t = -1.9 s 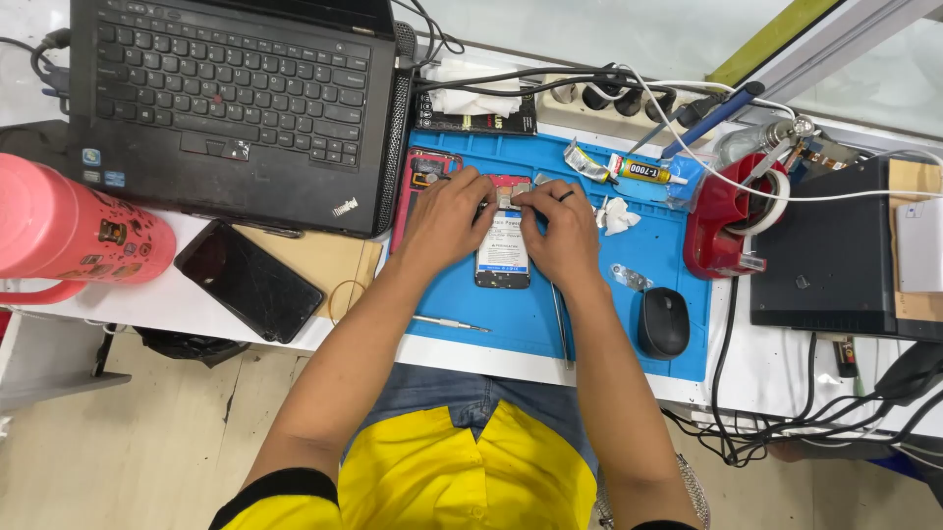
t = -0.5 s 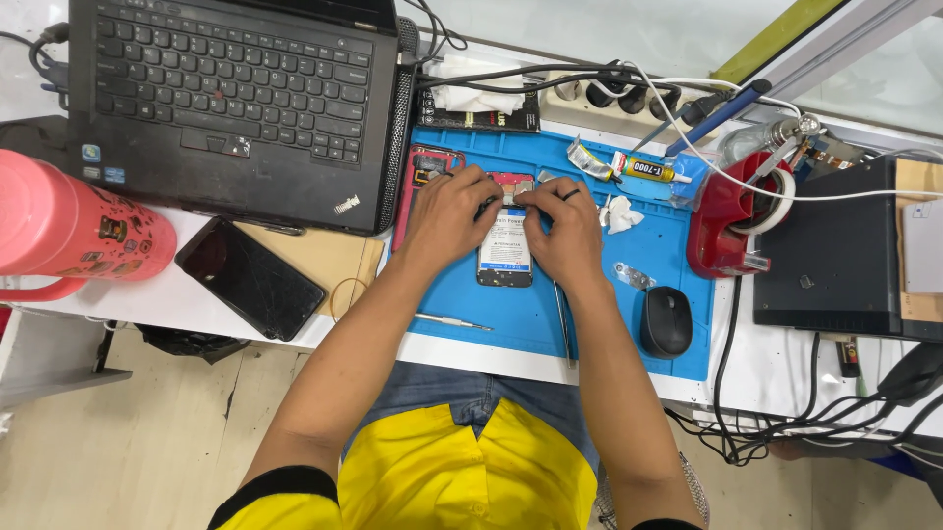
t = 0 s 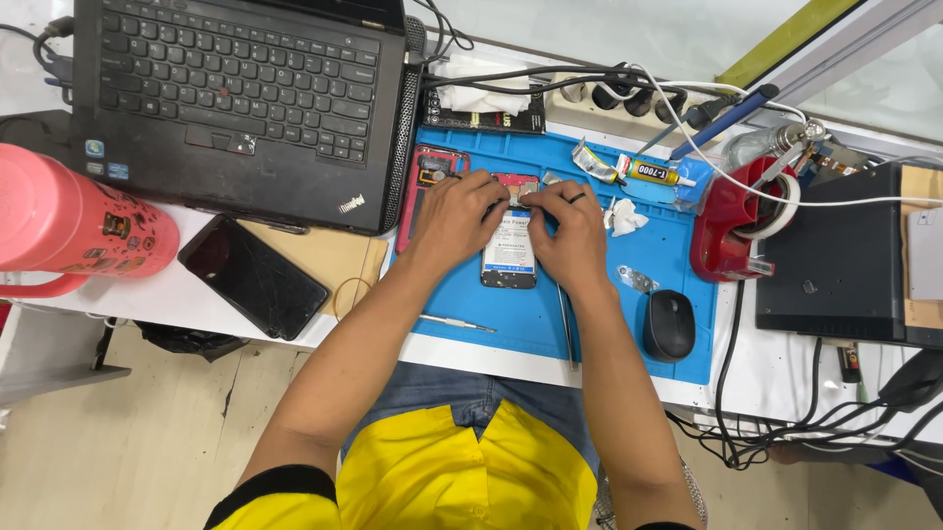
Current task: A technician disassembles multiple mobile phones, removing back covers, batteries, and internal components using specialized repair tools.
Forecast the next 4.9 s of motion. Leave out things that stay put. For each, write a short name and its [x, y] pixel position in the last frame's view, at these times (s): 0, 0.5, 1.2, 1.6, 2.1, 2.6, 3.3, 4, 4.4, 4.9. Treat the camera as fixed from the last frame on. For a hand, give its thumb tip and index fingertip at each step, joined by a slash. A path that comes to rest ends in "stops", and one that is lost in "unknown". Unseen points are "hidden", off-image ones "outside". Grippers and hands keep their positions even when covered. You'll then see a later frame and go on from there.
red phone back cover: [426, 188] [426, 188] [426, 188] [426, 188] [445, 208] [434, 196] [438, 201] [439, 205] [487, 212] [490, 218]
left hand: [501, 206]/[503, 200] [497, 210]/[502, 206] [492, 212]/[505, 204] [491, 210]/[506, 203] [442, 170]/[466, 158] [434, 223]/[441, 216] [460, 248]/[456, 256] [398, 236]/[404, 244] [459, 243]/[466, 250] [467, 257]/[477, 269]
right hand: [540, 209]/[521, 202] [546, 216]/[522, 209] [572, 207]/[544, 195] [543, 216]/[516, 201] [539, 219]/[513, 207] [539, 219]/[512, 205] [539, 219]/[513, 205] [543, 218]/[513, 204] [543, 218]/[519, 204] [514, 210]/[517, 199]

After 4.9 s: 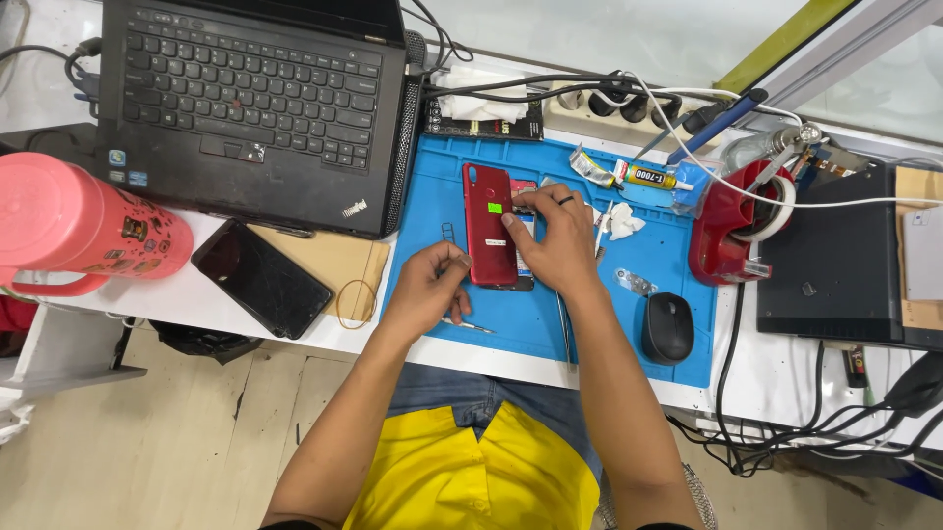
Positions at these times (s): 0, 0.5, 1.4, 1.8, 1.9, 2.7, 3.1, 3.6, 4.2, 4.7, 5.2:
red phone back cover: [489, 224] [490, 228] [502, 228] [510, 231] [512, 232] [508, 234] [507, 232] [524, 206] [548, 241] [534, 212] [544, 238]
opened smartphone body: [523, 240] [523, 240] [534, 237] [511, 234] [513, 234] [510, 234] [507, 234] [525, 205] [549, 237] [534, 208] [545, 235]
left hand: [465, 261]/[474, 272] [474, 255]/[472, 245] [477, 250]/[471, 241] [484, 253]/[477, 241] [490, 253]/[480, 241] [490, 250]/[476, 223] [485, 249]/[474, 224] [516, 185]/[518, 181] [541, 224]/[540, 230] [514, 186]/[525, 192] [539, 230]/[541, 225]
right hand: [511, 216]/[515, 205] [534, 208]/[516, 205] [558, 216]/[544, 196] [534, 210]/[544, 203] [533, 211]/[543, 202] [525, 215]/[536, 207] [525, 222]/[531, 199] [549, 200]/[559, 171] [568, 201]/[561, 206] [543, 209]/[542, 202] [564, 205]/[554, 209]

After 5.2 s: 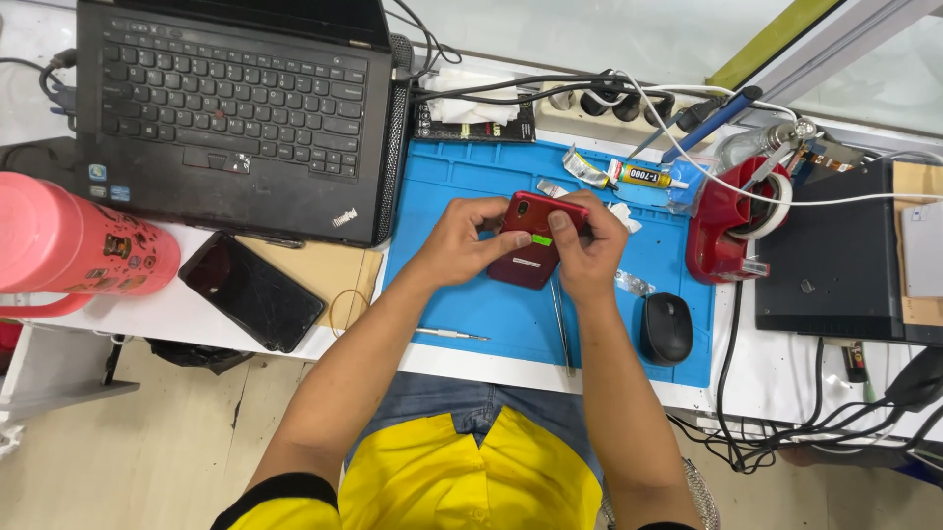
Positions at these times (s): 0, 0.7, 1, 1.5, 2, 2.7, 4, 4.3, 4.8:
red phone back cover: [538, 240] [514, 218] [514, 217] [505, 213] [489, 224] [489, 215] [479, 193] [471, 191] [490, 183]
opened smartphone body: [538, 240] [514, 218] [514, 217] [505, 213] [489, 224] [489, 215] [479, 193] [471, 191] [490, 186]
left hand: [533, 233]/[534, 227] [515, 207]/[515, 205] [507, 196]/[512, 201] [497, 189]/[502, 197] [491, 196]/[486, 191] [479, 188]/[469, 180] [479, 193]/[469, 155] [459, 178]/[479, 130] [480, 183]/[456, 128]
right hand: [557, 207]/[547, 211] [536, 209]/[527, 206] [537, 206]/[529, 216] [529, 215]/[515, 207] [510, 225]/[513, 227] [517, 219]/[510, 224] [520, 210]/[514, 214] [507, 212]/[534, 176] [523, 217]/[529, 205]

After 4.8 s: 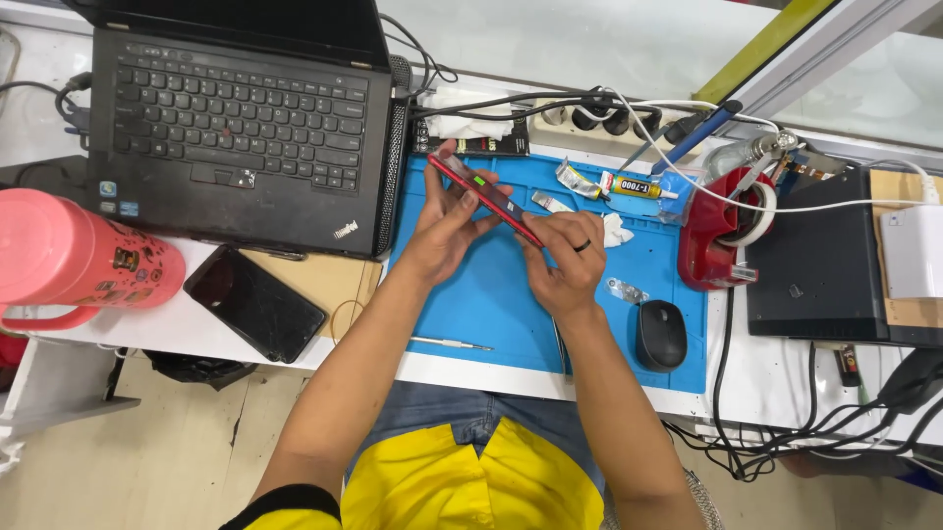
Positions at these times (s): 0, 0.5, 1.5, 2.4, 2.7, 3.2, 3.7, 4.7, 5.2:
left hand: [475, 195]/[452, 144] [473, 191]/[448, 149] [499, 209]/[459, 154] [501, 209]/[466, 160] [498, 211]/[457, 161] [477, 190]/[449, 159] [463, 183]/[450, 162] [462, 186]/[481, 175] [493, 222]/[490, 171]
right hand: [517, 227]/[522, 216] [518, 225]/[530, 217] [511, 229]/[521, 214] [523, 222]/[522, 219] [513, 224]/[518, 216] [523, 221]/[533, 210] [520, 225]/[538, 208] [523, 228]/[505, 229] [524, 229]/[522, 230]

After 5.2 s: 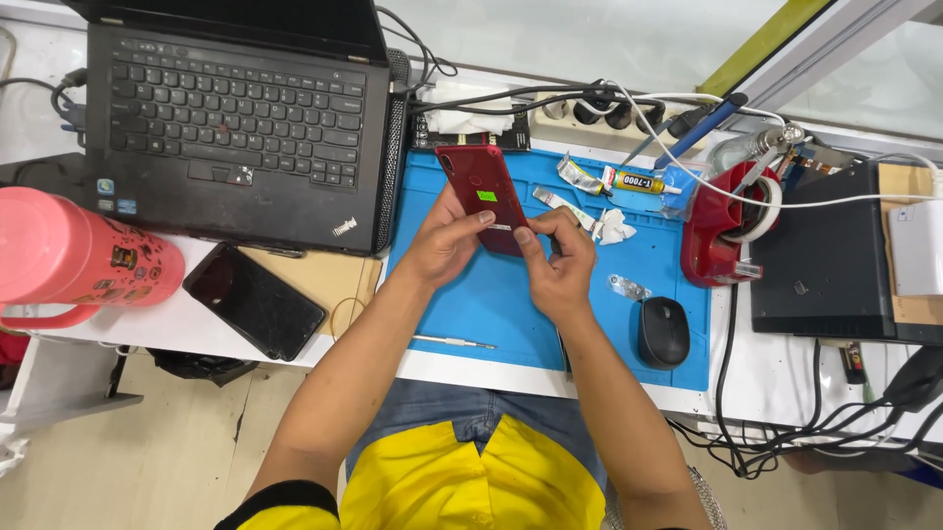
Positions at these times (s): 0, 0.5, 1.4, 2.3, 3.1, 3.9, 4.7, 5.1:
red phone back cover: [488, 200] [515, 220] [530, 263] [514, 240] [542, 205] [524, 164] [514, 233] [516, 264]
opened smartphone body: [488, 200] [515, 220] [530, 263] [514, 240] [542, 205] [524, 164] [514, 233] [516, 264]
left hand: [494, 219]/[490, 167] [517, 237]/[524, 181] [534, 251]/[538, 258] [503, 202]/[498, 248] [515, 219]/[532, 218] [507, 211]/[511, 181] [491, 194]/[510, 205] [506, 209]/[519, 224]
right hand: [526, 225]/[523, 227] [545, 222]/[542, 234] [561, 218]/[552, 225] [577, 204]/[539, 225] [570, 195]/[552, 201] [510, 220]/[522, 193] [532, 215]/[520, 237] [543, 213]/[527, 235]

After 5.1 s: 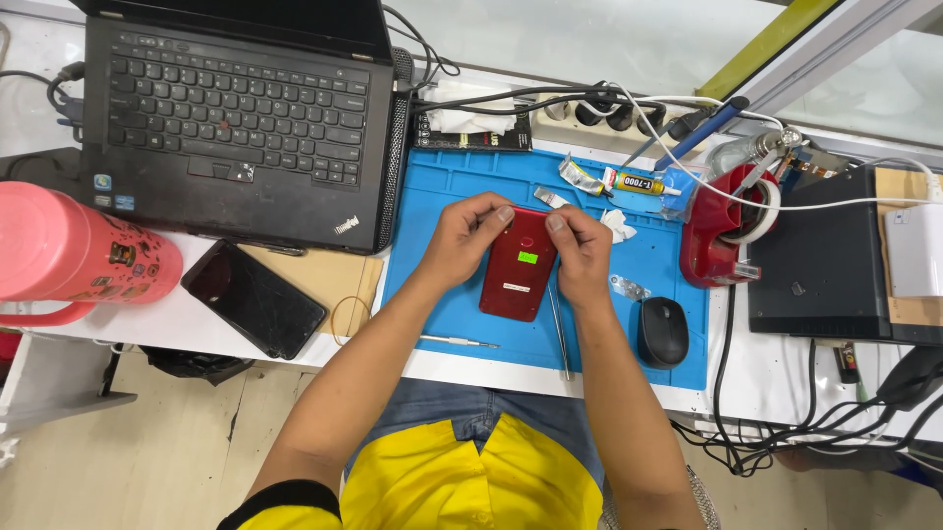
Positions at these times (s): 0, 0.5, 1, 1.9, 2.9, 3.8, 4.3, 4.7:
red phone back cover: [520, 262] [524, 243] [497, 207] [461, 170] [533, 231] [518, 179] [513, 191] [485, 205]
opened smartphone body: [520, 262] [524, 243] [512, 210] [436, 170] [504, 229] [515, 205] [498, 214] [483, 216]
small SIM card tray: [442, 239] [442, 239] [442, 239] hidden [577, 180] [606, 178] [585, 197] [595, 189]
left hand: [511, 207]/[523, 222] [529, 219]/[528, 225] [517, 209]/[523, 178] [446, 171]/[443, 145] [503, 242]/[509, 190] [485, 198]/[484, 187] [505, 228]/[505, 196] [501, 232]/[498, 206]
right hand: [547, 211]/[530, 234] [557, 208]/[539, 207] [532, 220]/[518, 193] [471, 241]/[470, 227] [584, 179]/[582, 168] [613, 190]/[610, 180] [587, 207]/[589, 199] [596, 194]/[611, 187]

